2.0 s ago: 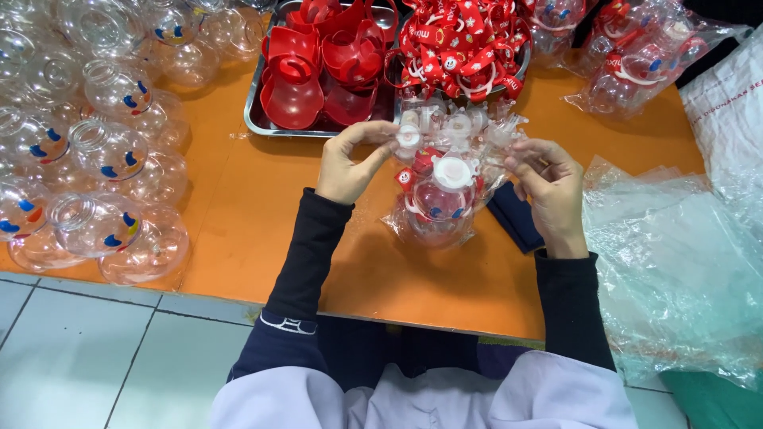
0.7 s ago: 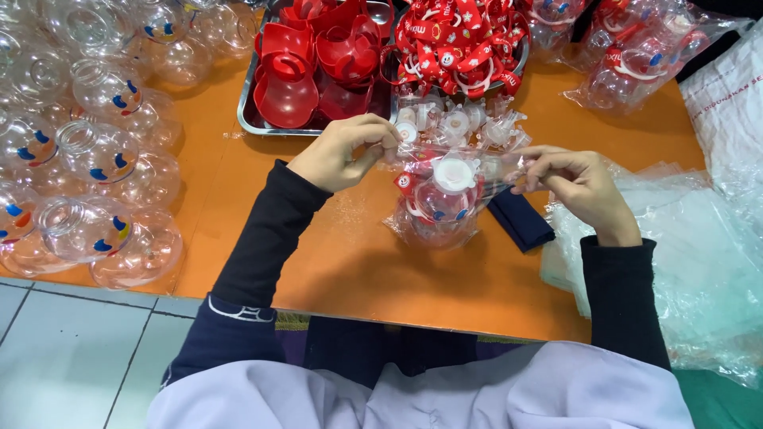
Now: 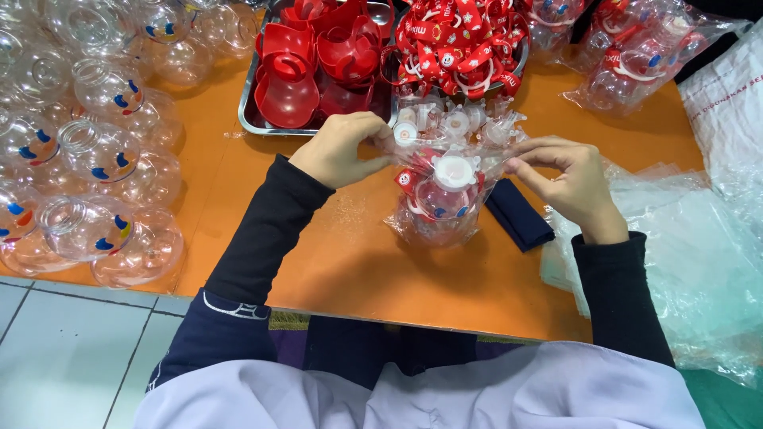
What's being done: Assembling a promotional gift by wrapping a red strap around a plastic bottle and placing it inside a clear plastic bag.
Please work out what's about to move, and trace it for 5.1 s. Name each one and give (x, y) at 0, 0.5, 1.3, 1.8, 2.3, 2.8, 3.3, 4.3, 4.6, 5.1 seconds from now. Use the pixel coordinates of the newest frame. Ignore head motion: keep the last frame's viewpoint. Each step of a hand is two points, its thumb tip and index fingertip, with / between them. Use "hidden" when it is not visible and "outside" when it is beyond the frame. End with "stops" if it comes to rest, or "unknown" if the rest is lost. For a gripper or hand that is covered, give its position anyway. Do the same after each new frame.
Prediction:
left hand: (389, 161)/(387, 148) (389, 154)/(391, 139) (406, 162)/(399, 142) (399, 146)/(397, 145) (434, 156)/(429, 130) (431, 164)/(428, 153) (431, 165)/(428, 132) (399, 150)/(400, 128) (398, 158)/(396, 144) (394, 164)/(397, 115)
right hand: (508, 162)/(512, 167) (505, 163)/(511, 139) (515, 163)/(510, 151) (508, 151)/(508, 148) (484, 149)/(479, 126) (471, 161)/(469, 152) (480, 156)/(478, 120) (523, 147)/(520, 126) (515, 154)/(514, 145) (521, 157)/(517, 120)

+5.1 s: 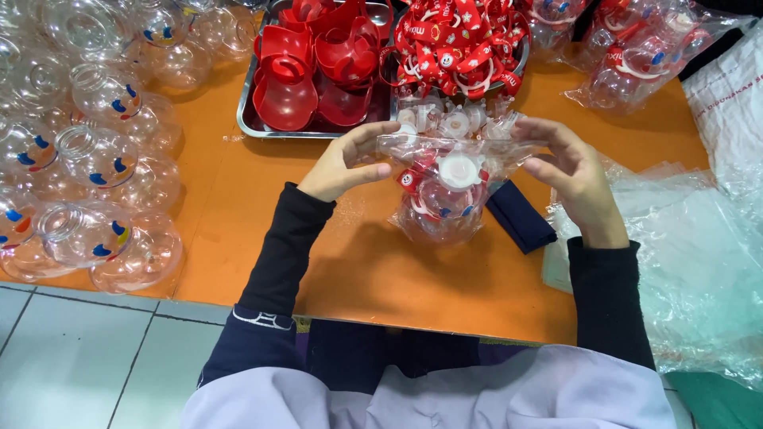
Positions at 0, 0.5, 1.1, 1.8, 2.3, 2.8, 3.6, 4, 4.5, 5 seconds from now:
clear plastic bag containing a bottle with red strap: (446, 191) (444, 194) (446, 194) (444, 191) (443, 189) (447, 191) (440, 169) (448, 164) (472, 160) (511, 125)
left hand: (395, 170)/(398, 121) (420, 162)/(416, 152) (434, 156)/(432, 146) (426, 157)/(417, 111) (378, 144)/(391, 112) (434, 254)/(417, 183) (422, 234)/(393, 169) (430, 240)/(401, 164) (411, 212)/(408, 211) (416, 200)/(400, 166)
right hand: (523, 161)/(519, 124) (497, 163)/(498, 151) (475, 154)/(479, 152) (486, 142)/(488, 117) (551, 136)/(544, 111) (490, 214)/(480, 192) (402, 227)/(475, 180) (405, 214)/(487, 175) (429, 214)/(513, 186) (455, 181)/(538, 157)

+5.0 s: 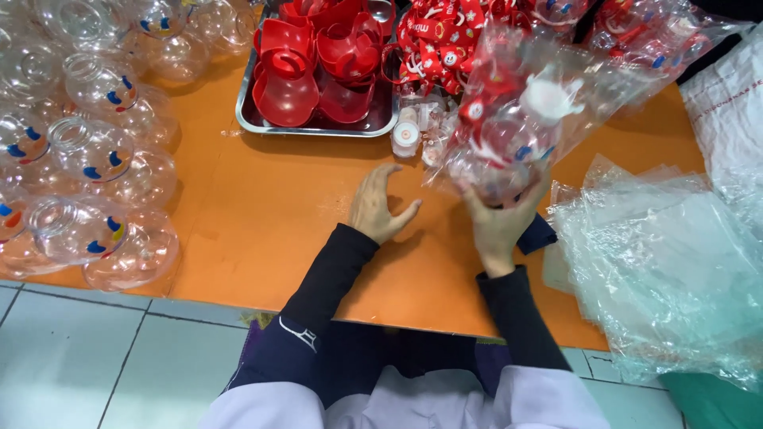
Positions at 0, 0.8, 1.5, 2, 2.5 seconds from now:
clear plastic bag containing a bottle with red strap: (515, 125) (607, 22) (569, 63) (572, 55) (574, 49)
left hand: (416, 199)/(400, 165) (437, 159)/(417, 115) (443, 161)/(420, 122) (439, 156)/(415, 119) (435, 150)/(409, 116)
right hand: (457, 181)/(540, 158) (553, 57)/(645, 68) (524, 104)/(589, 92) (528, 100)/(598, 89) (533, 90)/(597, 82)

